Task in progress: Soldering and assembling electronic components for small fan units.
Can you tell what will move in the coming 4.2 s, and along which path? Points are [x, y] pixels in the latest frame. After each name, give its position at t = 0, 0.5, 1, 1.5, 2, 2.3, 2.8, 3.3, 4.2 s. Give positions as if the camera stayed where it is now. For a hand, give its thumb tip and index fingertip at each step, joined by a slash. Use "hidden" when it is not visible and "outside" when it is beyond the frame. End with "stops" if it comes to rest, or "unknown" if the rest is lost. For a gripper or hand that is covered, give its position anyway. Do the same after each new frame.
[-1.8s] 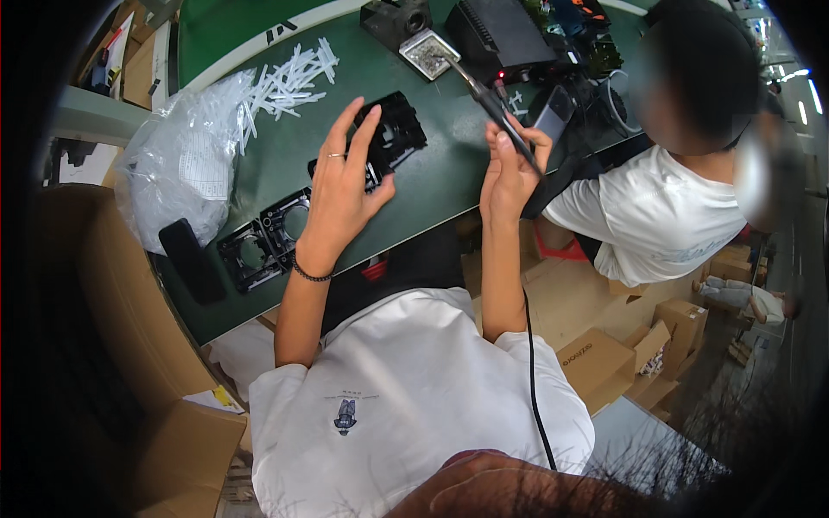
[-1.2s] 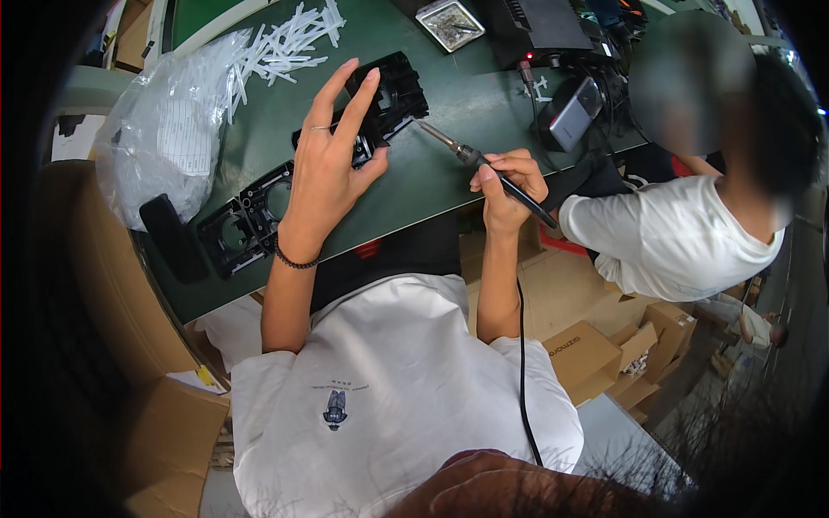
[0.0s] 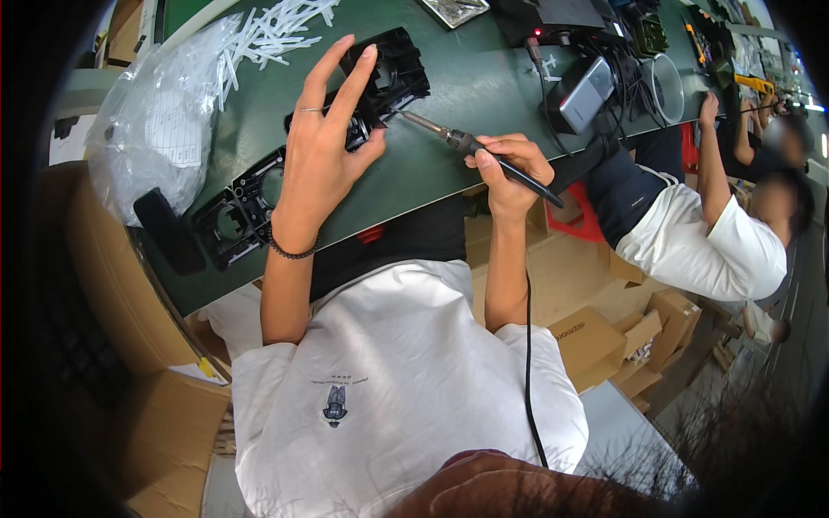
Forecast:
soldering iron: [474, 148] [471, 152] [501, 133] [493, 129] [433, 150] [431, 149] [427, 147] [417, 160] [477, 121]
black plastic fan housing: [389, 73] [378, 63] [367, 53] hidden hidden hidden hidden hidden hidden
black plastic fan housing: [329, 135] [329, 135] [329, 135] [332, 135] [313, 100] [315, 100] [316, 99] [316, 100] hidden
right hand: [477, 151]/[490, 143] [471, 156]/[482, 147] [510, 145]/[519, 140] [497, 136]/[516, 131] [430, 157]/[446, 147] unknown

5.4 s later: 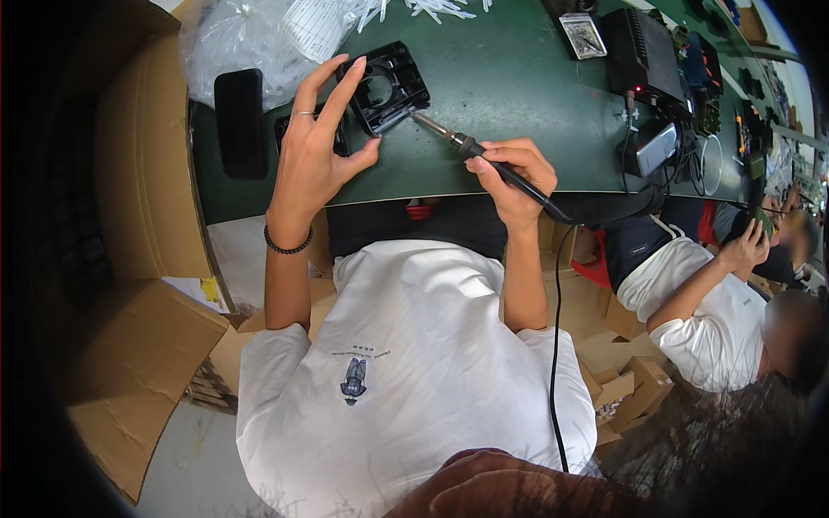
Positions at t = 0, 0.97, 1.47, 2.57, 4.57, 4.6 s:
soldering iron: [477, 152] [518, 137] [539, 131] [508, 148] [497, 144] [498, 142]
black plastic fan housing: [385, 88] [386, 87] outside hidden hidden hidden
black plastic fan housing: [308, 137] [308, 137] [308, 137] [385, 128] [416, 64] [416, 62]
left hand: [364, 136]/[365, 62] [365, 138]/[367, 61] [421, 17]/outside [366, 166]/[348, 97] [392, 102]/[411, 29] [393, 102]/[411, 30]

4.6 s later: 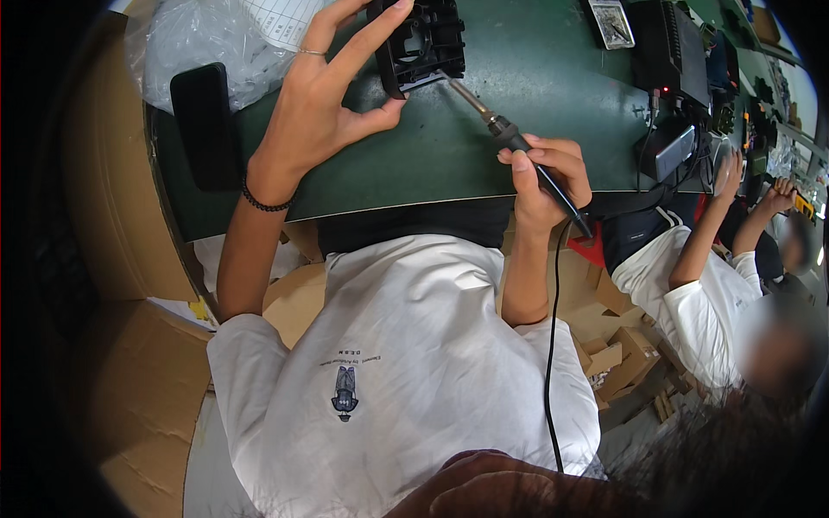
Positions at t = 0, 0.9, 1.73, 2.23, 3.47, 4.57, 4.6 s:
soldering iron: [513, 139] [490, 144] [667, 105] hidden hidden [643, 27] [643, 27]
black plastic fan housing: hidden hidden hidden hidden [86, 194] [320, 136] [323, 135]
left hand: [390, 89]/[418, 4] [386, 90]/[412, 8] [447, 42]/outside [200, 127]/[156, 99] [96, 176]/[66, 220] [308, 174]/[273, 141] [309, 175]/[275, 141]
right hand: [510, 152]/[528, 150] [494, 161]/[511, 153] [672, 125]/[670, 117] [633, 60]/[612, 31] [323, 204]/outside [553, 83]/[589, 56] [556, 61]/[586, 37]

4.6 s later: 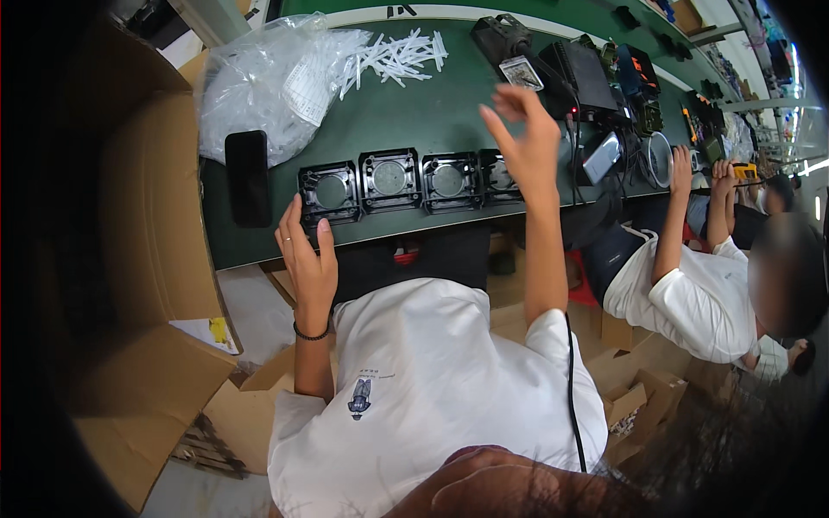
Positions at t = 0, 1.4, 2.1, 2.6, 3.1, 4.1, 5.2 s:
black plastic fan housing: [390, 179] [412, 177] stops
thin white plastic strip: hidden [363, 205] [364, 221] [358, 223] hidden hidden hidden
thin white plastic strip: hidden hidden hidden hidden [427, 91] [411, 206] [409, 207]
left hand: [319, 222]/[294, 196] [349, 241]/[326, 177] [344, 240]/[337, 181] [343, 243]/[334, 182] [341, 225]/[325, 174] [385, 220]/[400, 166] [382, 219]/[400, 168]
right hand: [480, 116]/[497, 92] [385, 218]/[367, 201] [378, 245]/[359, 232] [384, 235]/[371, 213] [436, 101]/[437, 88] [434, 225]/[410, 212] [426, 232]/[407, 213]

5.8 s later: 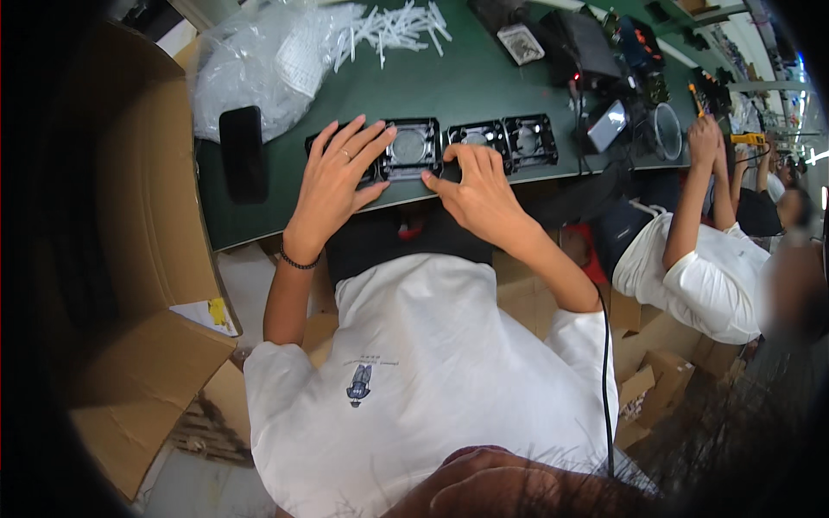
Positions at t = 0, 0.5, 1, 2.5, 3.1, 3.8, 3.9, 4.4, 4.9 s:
black plastic fan housing: [409, 148] [399, 145] [376, 131] stops
black plastic fan housing: [477, 146] [477, 146] [455, 131] [442, 132] [424, 127] stops
black plastic fan housing: [530, 140] [530, 140] [530, 140] [530, 140] [530, 140] [530, 140] [531, 136] [488, 130] [490, 132]
thin white plastic strip: hidden [436, 34] [469, 126] hidden hidden hidden hidden hidden hidden
thin white plastic strip: hidden hidden hidden [442, 27] [536, 115] [524, 154] [530, 149] [482, 150] [481, 153]
left hand: [378, 183]/[393, 130] [384, 182]/[394, 117] [430, 161]/[446, 94] [412, 162]/[428, 97] [496, 155]/[502, 105] [507, 164]/[523, 134] [508, 160]/[533, 114] [454, 157]/[485, 98] [457, 157]/[490, 100]
right hand: [439, 193]/[431, 177] [438, 46]/[446, 23] [489, 147]/[477, 130] [448, 31]/[454, 19] [521, 118]/[530, 104] [542, 173]/[536, 153] [547, 171]/[539, 149] [498, 174]/[477, 154] [491, 176]/[475, 161]

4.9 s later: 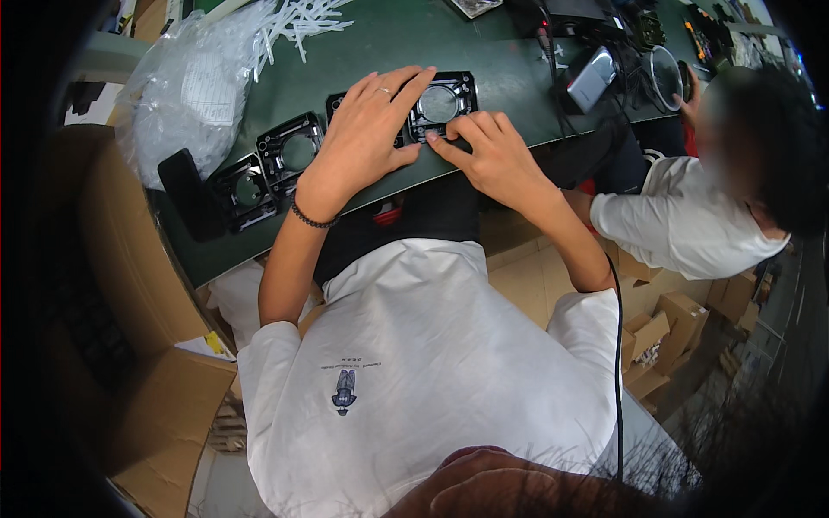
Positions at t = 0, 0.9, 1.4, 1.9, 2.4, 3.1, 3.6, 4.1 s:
soldering iron: outside outside [520, 86] [492, 125] [492, 127] [485, 129] [479, 131] [515, 114]
black plastic fan housing: [442, 106] [442, 98] [419, 58] [416, 54] [415, 53] [416, 53] [416, 54] [402, 42]
thin white plastic strip: [438, 131] hidden hidden [422, 84] [421, 83] [421, 83] [421, 83] hidden
left hand: [410, 141]/[433, 70] [411, 132]/[421, 60] [398, 106]/[400, 32] [389, 104]/[401, 29] [389, 104]/[404, 27] unknown
right hand: [454, 154]/[432, 141] outside [527, 99]/[550, 94] [492, 132]/[509, 131] [486, 135]/[505, 134] [485, 139]/[504, 134] [475, 144]/[494, 135] [518, 131]/[533, 127]

